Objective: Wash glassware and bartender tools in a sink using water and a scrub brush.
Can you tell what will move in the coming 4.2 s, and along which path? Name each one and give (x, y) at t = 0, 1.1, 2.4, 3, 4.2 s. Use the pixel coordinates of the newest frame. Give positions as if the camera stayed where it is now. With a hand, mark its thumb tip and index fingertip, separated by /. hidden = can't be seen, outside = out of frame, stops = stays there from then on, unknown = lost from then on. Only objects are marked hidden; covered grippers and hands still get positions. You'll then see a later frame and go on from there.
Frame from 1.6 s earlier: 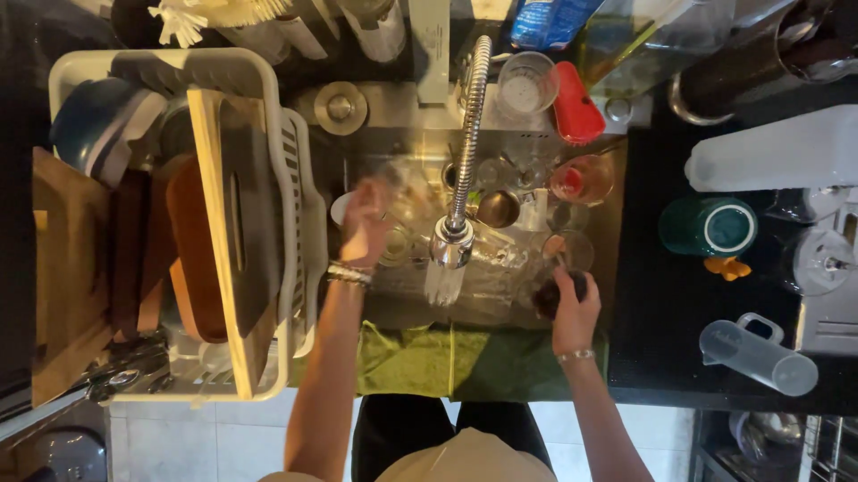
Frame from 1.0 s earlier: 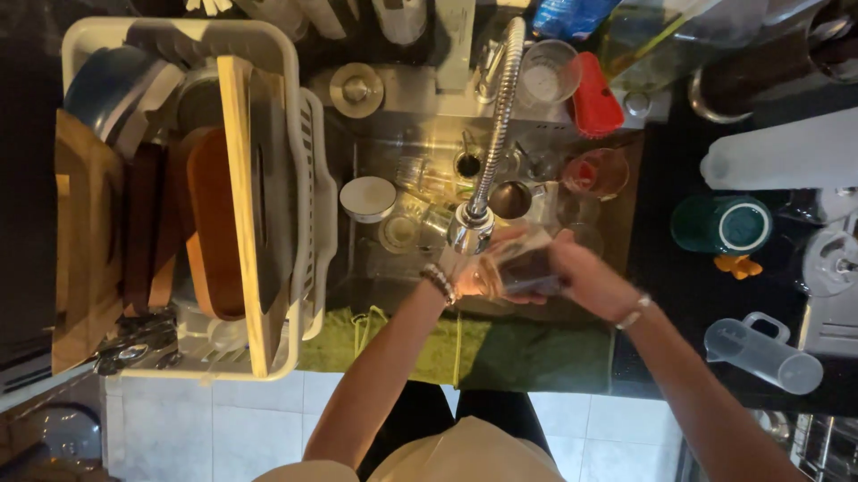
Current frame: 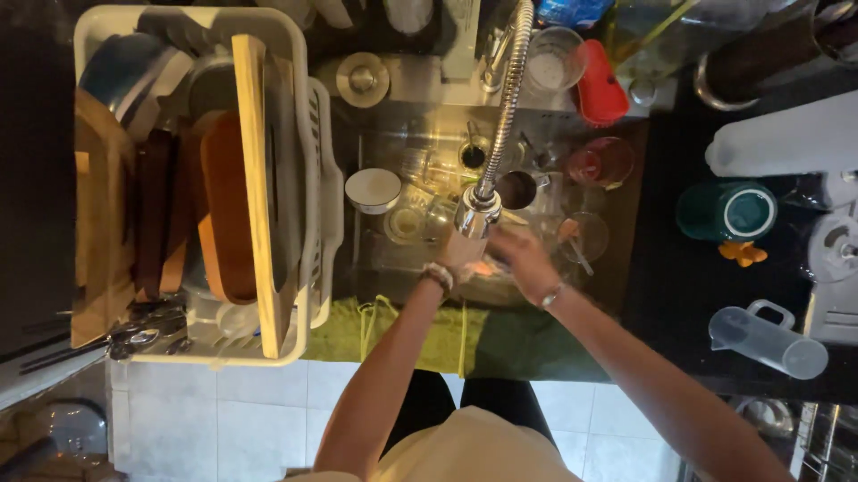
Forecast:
dark scouring pad: (497, 250) (521, 228) (532, 258) hidden hidden
clear drinking glass: (483, 254) (407, 230) hidden hidden hidden
steel cocktail shaker tin: (516, 190) (515, 190) (456, 232) (458, 234) (438, 240)
left hand: (490, 232)/(485, 234) (438, 253)/(396, 210) (446, 220)/(439, 210) (446, 213)/(439, 213) (420, 228)/(411, 217)
right hand: (488, 256)/(485, 240) (514, 228)/(520, 209) (541, 220)/(536, 211) (492, 264)/(497, 263) (474, 269)/(471, 253)

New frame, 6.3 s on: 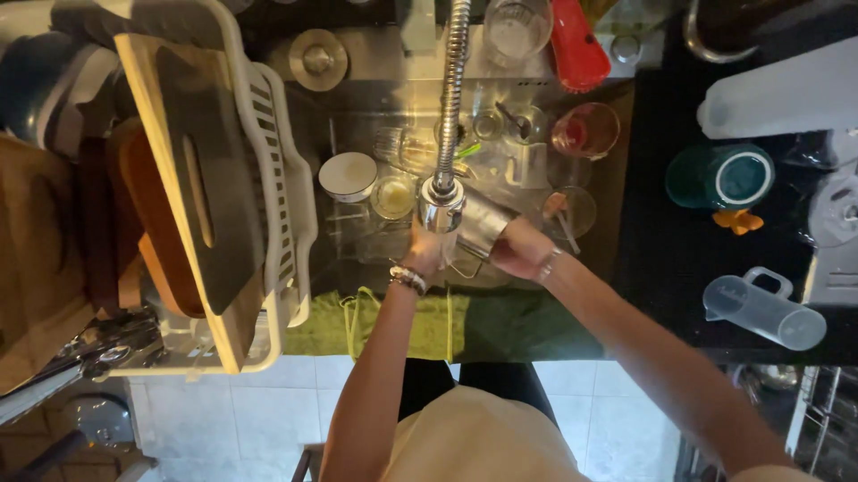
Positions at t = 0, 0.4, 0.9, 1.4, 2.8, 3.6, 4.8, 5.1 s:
dark scouring pad: (499, 249) (503, 224) (509, 238) (494, 199) hidden (515, 227) (478, 202) (511, 221)
steel cocktail shaker tin: (476, 224) (419, 218) (417, 140) (403, 143) (403, 143) hidden hidden hidden
small clear tumbler: hidden hidden hidden (386, 210) (402, 204) (390, 128) (370, 137) (370, 137)
small dark metal jigger cup: (453, 134) (453, 134) (453, 134) (453, 134) (453, 134) (453, 134) (420, 232) (430, 239)
left hand: (443, 205)/(429, 190) (418, 211)/(400, 191) (401, 157)/(405, 116) (387, 204)/(387, 198) (408, 199)/(400, 174) (411, 140)/(402, 113) (425, 212)/(444, 198) (417, 222)/(447, 223)
right hand: (488, 226)/(476, 212) (525, 214)/(502, 204) (537, 220)/(517, 216) (516, 179)/(506, 178) (437, 218)/(426, 195) (496, 221)/(503, 215) (496, 202)/(498, 182) (526, 226)/(529, 212)

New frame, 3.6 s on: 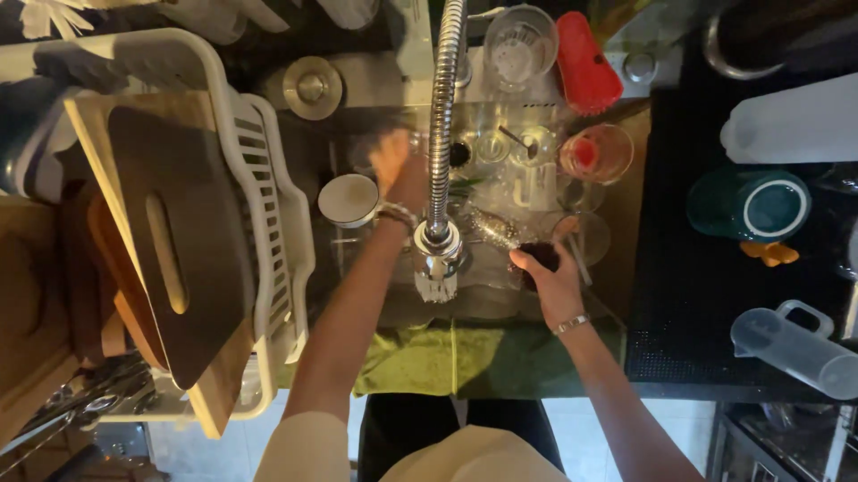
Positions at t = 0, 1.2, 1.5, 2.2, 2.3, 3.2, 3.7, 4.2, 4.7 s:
dark scouring pad: (536, 261) (495, 236) (532, 261) (495, 248) (499, 255) (517, 292) (487, 250) (493, 272) (581, 289)
small clear tumbler: (399, 150) (376, 167) stops
small dark metal jigger cup: (459, 154) (432, 272) (444, 276) (454, 263) (458, 264) (472, 267) (475, 252) (472, 258) hidden
left hand: (422, 162)/(412, 134) (437, 251)/(458, 233) (429, 258)/(462, 259) (464, 249)/(454, 241) (460, 244)/(463, 243) (482, 237)/(481, 240) (476, 223)/(481, 224) (464, 236)/(473, 231) (432, 204)/(420, 186)
right hand: (516, 255)/(523, 247) (515, 236)/(517, 214) (550, 265)/(553, 251) (505, 260)/(504, 252) (496, 288)/(477, 269) (500, 331)/(487, 301) (497, 263)/(493, 251) (494, 296)/(482, 272) (593, 293)/(592, 261)

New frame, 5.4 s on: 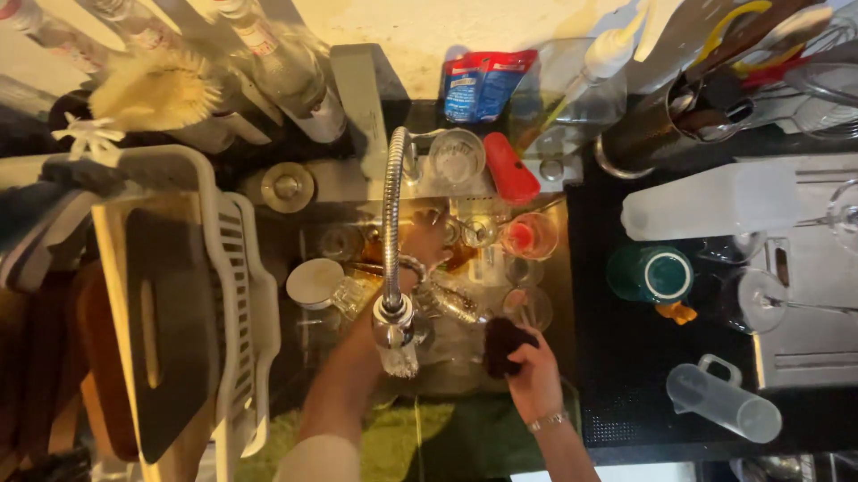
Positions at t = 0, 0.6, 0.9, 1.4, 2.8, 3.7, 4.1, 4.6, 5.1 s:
dark scouring pad: (505, 345) (506, 341) (499, 348) (497, 353) (489, 357) (454, 371) (465, 358) (486, 369) (484, 374)
clear shot glass: (446, 230) (404, 319) (401, 341) (397, 350) (398, 361) (580, 351) (677, 345) (673, 356) (673, 356)
tall glass with red residue: (528, 237) (528, 237) (528, 237) (528, 237) (528, 237) (528, 237) (528, 237) (539, 220) (486, 240)
left hand: (449, 252)/(444, 231) (398, 289)/(415, 291) (390, 312)/(422, 321) (414, 367)/(406, 331) (390, 340)/(400, 340) (609, 320)/(607, 304) (661, 353)/(667, 308) (554, 246)/(530, 188) (503, 252)/(473, 225)
right hand: (515, 353)/(515, 324) (519, 352)/(515, 319) (514, 355)/(513, 319) (513, 358)/(509, 321) (502, 363)/(501, 332) (483, 366)/(468, 343) (479, 361)/(470, 344) (498, 370)/(492, 346) (499, 375)/(492, 349)

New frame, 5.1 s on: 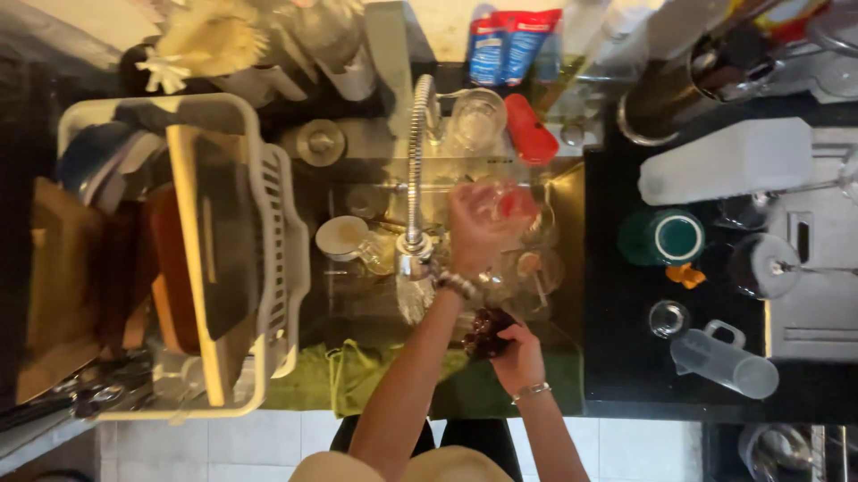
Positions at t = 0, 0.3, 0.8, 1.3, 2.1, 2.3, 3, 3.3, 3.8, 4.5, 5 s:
dark scouring pad: (488, 332) (487, 328) (490, 327) (508, 315) (517, 266) (488, 300) (474, 289) (467, 284) (448, 305) (437, 298) (442, 297)
tall glass with red residue: (499, 208) (443, 254) (403, 306) (392, 300) (491, 302) (487, 307) (461, 303) (450, 294) (437, 297) (425, 295) (424, 280)
left hand: (514, 218)/(487, 191) (431, 238)/(433, 232) (424, 281)/(417, 248) (422, 318)/(421, 263) (480, 301)/(497, 292) (484, 304)/(500, 297) (475, 299)/(470, 290) (466, 281)/(464, 290) (458, 293)/(458, 268) (431, 259)/(442, 266) (417, 254)/(436, 260)
right hand: (502, 333)/(498, 310) (503, 330)/(490, 310) (511, 325)/(492, 305) (530, 316)/(515, 295) (547, 259)/(540, 246) (525, 302)/(503, 286) (478, 377)/(460, 320) (465, 333)/(468, 301) (439, 336)/(443, 315) (436, 312)/(438, 305) (443, 282)/(443, 276)

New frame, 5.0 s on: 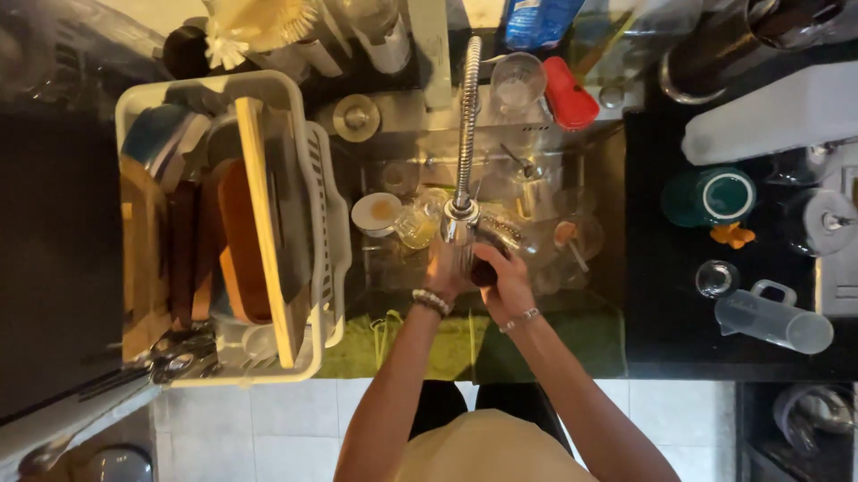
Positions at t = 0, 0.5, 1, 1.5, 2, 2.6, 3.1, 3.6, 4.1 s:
dark scouring pad: (483, 268) (516, 183) (538, 180) (490, 261) (537, 278) (517, 257) (518, 227) (542, 246) (446, 294)
tall glass with red residue: (460, 254) (448, 193) (437, 178) (430, 186) stops
small clear glass cup: (528, 173) (520, 167) (530, 196) (444, 258) (452, 277) (504, 254) (508, 230) (484, 187) hidden
left hand: (449, 230)/(468, 235) (455, 172)/(461, 180) (420, 190)/(448, 189) (454, 245)/(444, 232) (459, 260)/(467, 257) (517, 230)/(516, 243) (506, 200)/(508, 221) (496, 184)/(459, 189) (443, 284)/(444, 265)
right hand: (484, 253)/(482, 247) (511, 200)/(523, 188) (521, 173)/(529, 181) (490, 239)/(482, 244) (564, 268)/(546, 258) (534, 292)/(521, 265) (516, 244)/(525, 228) (550, 241)/(534, 227) (452, 261)/(440, 267)

